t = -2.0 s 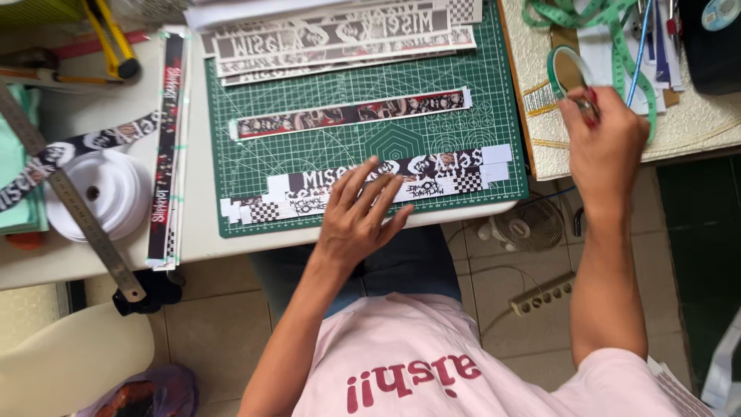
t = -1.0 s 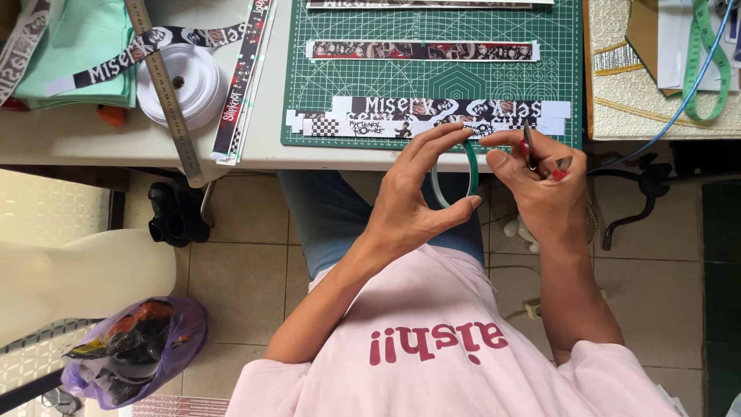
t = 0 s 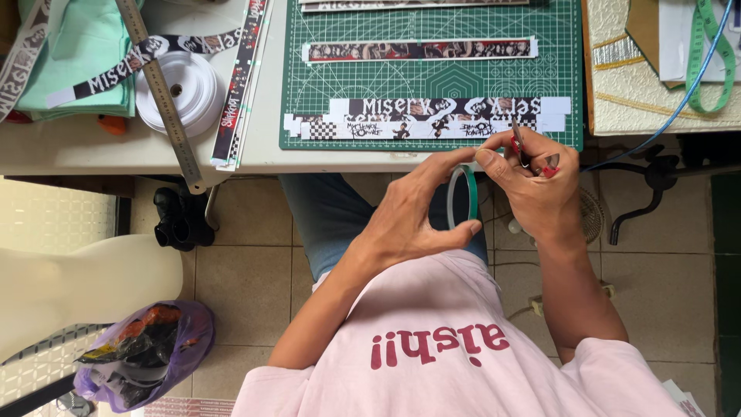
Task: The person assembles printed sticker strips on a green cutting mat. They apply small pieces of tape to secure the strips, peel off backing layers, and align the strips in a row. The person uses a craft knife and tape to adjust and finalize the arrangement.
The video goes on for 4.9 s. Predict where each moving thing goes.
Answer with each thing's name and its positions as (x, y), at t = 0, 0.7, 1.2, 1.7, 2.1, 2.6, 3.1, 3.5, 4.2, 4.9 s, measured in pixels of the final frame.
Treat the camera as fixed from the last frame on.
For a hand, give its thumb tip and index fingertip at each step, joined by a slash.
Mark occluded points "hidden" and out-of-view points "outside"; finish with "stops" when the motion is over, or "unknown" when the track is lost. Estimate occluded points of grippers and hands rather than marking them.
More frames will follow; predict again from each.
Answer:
green tape roll: (463, 199) (451, 229) (433, 220) (421, 222) (420, 221) (423, 232) (421, 234) (423, 235) (464, 173) (603, 67)
red-handled thread snips: (529, 155) (523, 159) (509, 175) (478, 186) (472, 188) (460, 191) (457, 193) (455, 193) (495, 201) (682, 54)
left hand: (474, 229)/(472, 148) (469, 241)/(471, 160) (442, 231)/(450, 147) (430, 230)/(440, 147) (428, 233)/(438, 149) (432, 244)/(447, 161) (431, 246)/(446, 166) (432, 246)/(446, 167) (460, 191)/(418, 107) (453, 161)/(435, 104)
right hand: (481, 153)/(485, 150) (472, 168)/(472, 146) (540, 144)/(486, 178) (493, 165)/(463, 189) (487, 176)/(459, 198) (465, 187)/(459, 202) (461, 194)/(457, 201) (462, 194)/(460, 201) (477, 205)/(480, 188) (663, 75)/(694, 45)

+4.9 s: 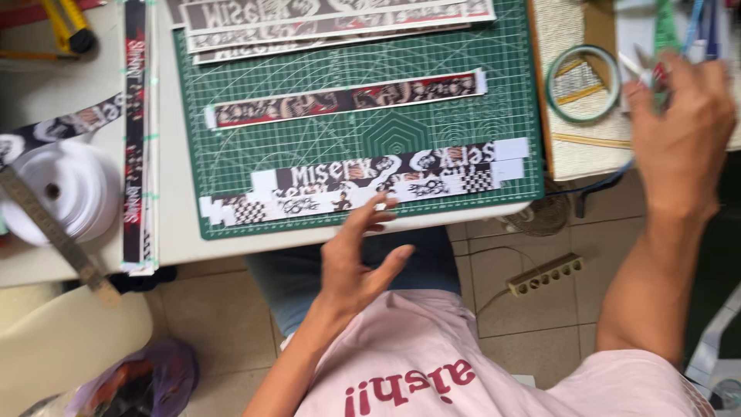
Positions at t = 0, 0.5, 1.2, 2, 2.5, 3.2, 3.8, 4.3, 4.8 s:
red-handled thread snips: (651, 74) (610, 63) stops
left hand: (409, 249)/(377, 192) (446, 225)/(419, 161) (429, 211)/(432, 174) (448, 191)/(443, 182) (461, 151)/(467, 139) (447, 141)/(465, 129) stops
right hand: (630, 101)/(664, 66) (591, 104)/(602, 82) (466, 188)/(492, 161) (470, 186)/(498, 163) (527, 95)/(531, 79) (471, 92)/(469, 77) (464, 96)/(463, 80) (464, 96)/(459, 80) (462, 95)/(454, 80)

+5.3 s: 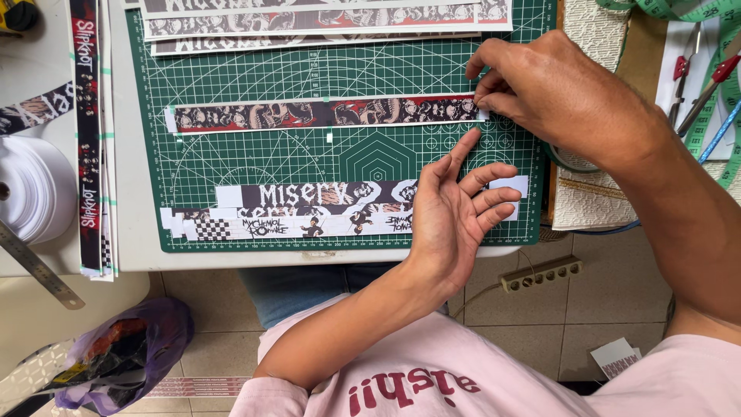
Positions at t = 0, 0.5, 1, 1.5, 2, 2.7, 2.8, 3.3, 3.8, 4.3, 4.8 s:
left hand: (446, 160)/(477, 132) (445, 160)/(478, 134) (439, 160)/(479, 134) (441, 160)/(478, 134) (480, 114)/(482, 109) (466, 93)/(465, 89) (466, 93)/(467, 86) (466, 91)/(465, 89) (462, 91)/(467, 83) (466, 90)/(461, 89) (466, 89)/(463, 88)
right hand: (480, 95)/(476, 68) (480, 97)/(471, 65) (478, 101)/(470, 67) (477, 98)/(473, 71) (473, 102)/(482, 71) (483, 103)/(482, 77) (482, 102)/(480, 77) (488, 107)/(470, 21) (498, 112)/(502, 98) (490, 112)/(501, 101) (485, 114)/(499, 103)

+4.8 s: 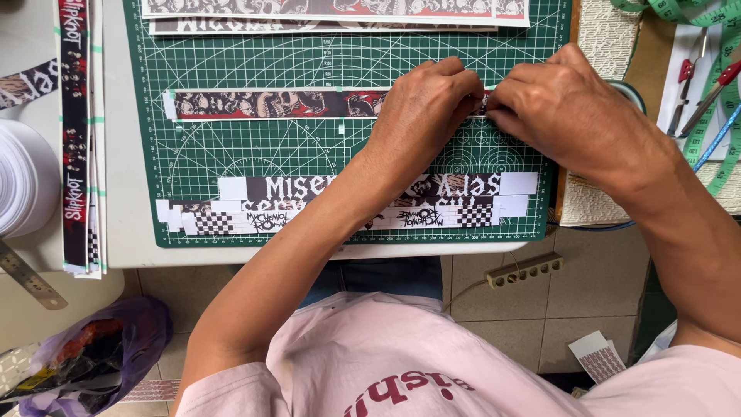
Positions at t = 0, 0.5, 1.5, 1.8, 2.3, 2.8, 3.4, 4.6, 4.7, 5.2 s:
left hand: (474, 96)/(471, 95) (477, 96)/(472, 95) (477, 96)/(475, 95) (478, 96)/(475, 93) (477, 93)/(474, 92) (478, 94)/(477, 92) (484, 91)/(478, 90) (71, 106)/(44, 85) (69, 105)/(54, 85) (78, 113)/(74, 97)
right hand: (492, 120)/(504, 111) (495, 117)/(502, 103) (496, 116)/(504, 100) (497, 115)/(502, 99) (500, 115)/(502, 96) (502, 117)/(504, 100) (506, 112)/(511, 94) (507, 82)/(509, 70) (516, 94)/(518, 80) (533, 116)/(535, 96)

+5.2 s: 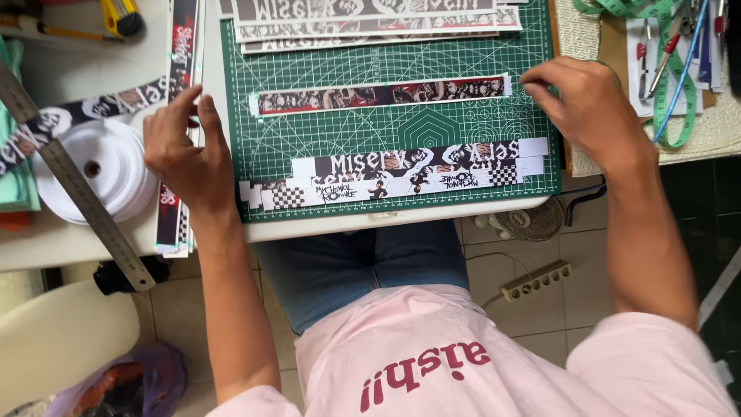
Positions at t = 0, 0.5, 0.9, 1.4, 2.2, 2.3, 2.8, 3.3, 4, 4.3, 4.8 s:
red and black skull-print strip: (382, 95) (382, 95) (382, 95) (382, 95) (382, 95) (382, 95) (382, 95) (393, 82) (396, 84) (394, 83) (389, 77)
left hand: (203, 101)/(199, 93) (192, 116)/(187, 106) (170, 122)/(176, 118) (199, 104)/(196, 95) (257, 102)/(249, 95) (256, 102)/(248, 95) (239, 106)/(229, 96) (244, 97)/(237, 88) (216, 110)/(208, 93) stops
right hand: (525, 91)/(524, 77) (424, 265)/(436, 268) (435, 242)/(444, 247) (446, 243)/(449, 243) (538, 64)/(541, 49) (536, 70)/(541, 49) (509, 80)/(524, 62) (519, 76)/(539, 56) (538, 59)/(541, 51) (545, 53)/(545, 20) (525, 45)/(532, 11)

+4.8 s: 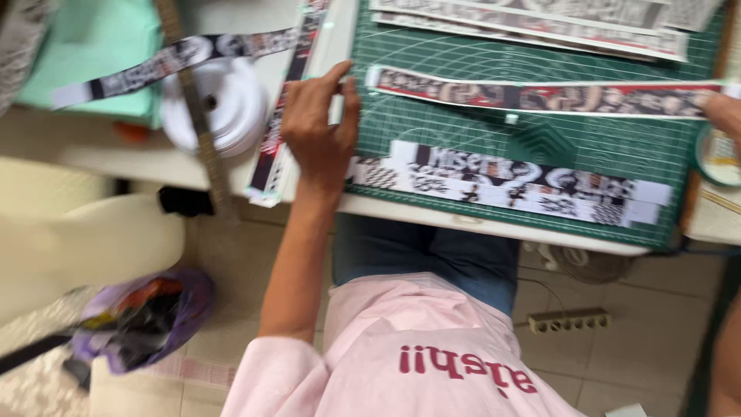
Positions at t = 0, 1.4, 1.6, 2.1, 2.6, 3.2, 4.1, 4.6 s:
red and black skull-print strip: (521, 97) outside outside outside outside outside outside outside
left hand: (349, 78)/(348, 61) outside outside outside outside outside outside outside
right hand: (671, 105)/(696, 73) outside outside outside outside outside outside outside

